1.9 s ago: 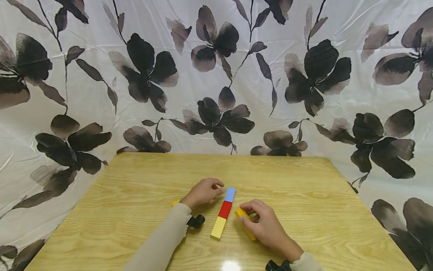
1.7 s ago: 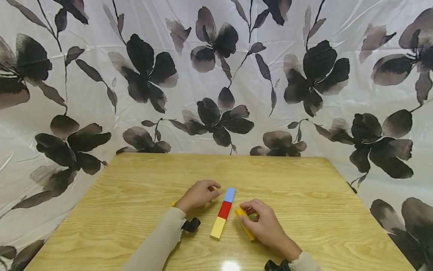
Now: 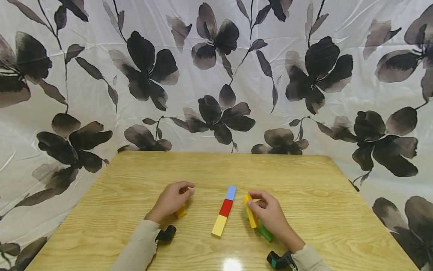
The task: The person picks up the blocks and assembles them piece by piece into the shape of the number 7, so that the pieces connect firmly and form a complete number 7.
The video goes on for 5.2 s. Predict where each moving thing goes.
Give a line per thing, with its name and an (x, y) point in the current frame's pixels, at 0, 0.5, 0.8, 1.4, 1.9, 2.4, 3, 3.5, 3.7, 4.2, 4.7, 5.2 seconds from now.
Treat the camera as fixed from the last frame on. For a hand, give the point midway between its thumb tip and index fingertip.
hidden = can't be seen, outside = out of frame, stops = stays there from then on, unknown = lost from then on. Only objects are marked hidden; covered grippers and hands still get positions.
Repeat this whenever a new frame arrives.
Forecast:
long yellow-orange block: (250, 211) (253, 203) (254, 199) (255, 196) (256, 196) (255, 195) (253, 190) (251, 186) (249, 183) (247, 182) (245, 179) (244, 179)
left hand: (189, 187) (186, 189) (185, 190) (183, 193) (180, 196) (180, 199) stops
right hand: (241, 197) (244, 189) (244, 185) (245, 183) (246, 182) (248, 182) (249, 179) (246, 174) (244, 172) (243, 171) (242, 170) (240, 170)

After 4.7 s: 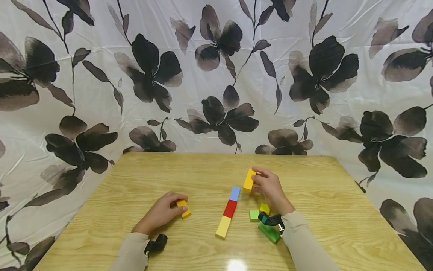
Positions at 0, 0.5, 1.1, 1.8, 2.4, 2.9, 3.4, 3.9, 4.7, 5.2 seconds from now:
long yellow-orange block: (249, 180) (248, 180) (246, 178) (245, 177) (244, 176) (242, 176) stops
right hand: (245, 171) (244, 171) (242, 170) (242, 168) (241, 168) (239, 167) (237, 167) stops

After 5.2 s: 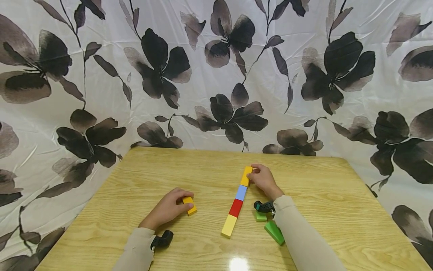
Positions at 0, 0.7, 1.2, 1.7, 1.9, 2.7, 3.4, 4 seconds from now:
right hand: (242, 169) (243, 169) (243, 171) (243, 171) (245, 171) (258, 176) (267, 188) (268, 202)

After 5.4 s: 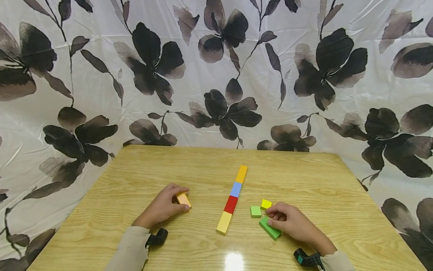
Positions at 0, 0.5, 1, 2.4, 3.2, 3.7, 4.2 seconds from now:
shorter orange block: (184, 200) (183, 199) (182, 197) (197, 188) (209, 180) (217, 177) (219, 174)
left hand: (185, 196) (185, 195) (183, 193) (194, 183) (207, 177) (214, 175) (215, 172)

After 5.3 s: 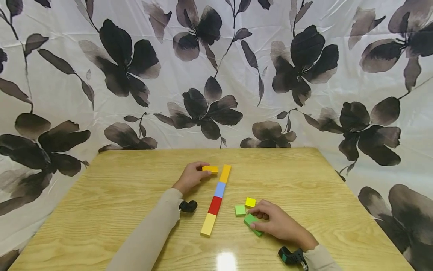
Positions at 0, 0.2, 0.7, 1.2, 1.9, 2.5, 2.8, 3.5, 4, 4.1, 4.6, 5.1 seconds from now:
shorter orange block: (210, 169) (211, 167) (215, 165) (217, 162) (218, 159) (220, 159) (221, 160) (222, 160) stops
left hand: (204, 167) (206, 166) (209, 164) (211, 162) (212, 159) (214, 159) (215, 159) stops

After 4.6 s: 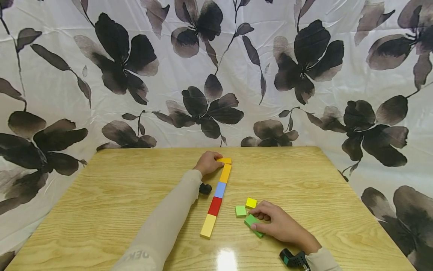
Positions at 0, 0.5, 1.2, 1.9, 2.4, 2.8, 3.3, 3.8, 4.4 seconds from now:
long green block: (254, 226) (254, 226) (254, 226) (255, 222) (256, 221) (258, 219) (260, 215) (259, 205) (252, 193)
left hand: (217, 160) (217, 160) (211, 161) (202, 169) (205, 175) (208, 182) (201, 190) (200, 200) (202, 212)
right hand: (242, 217) (243, 217) (243, 217) (243, 214) (244, 214) (246, 210) (248, 205) (247, 197) (242, 184)

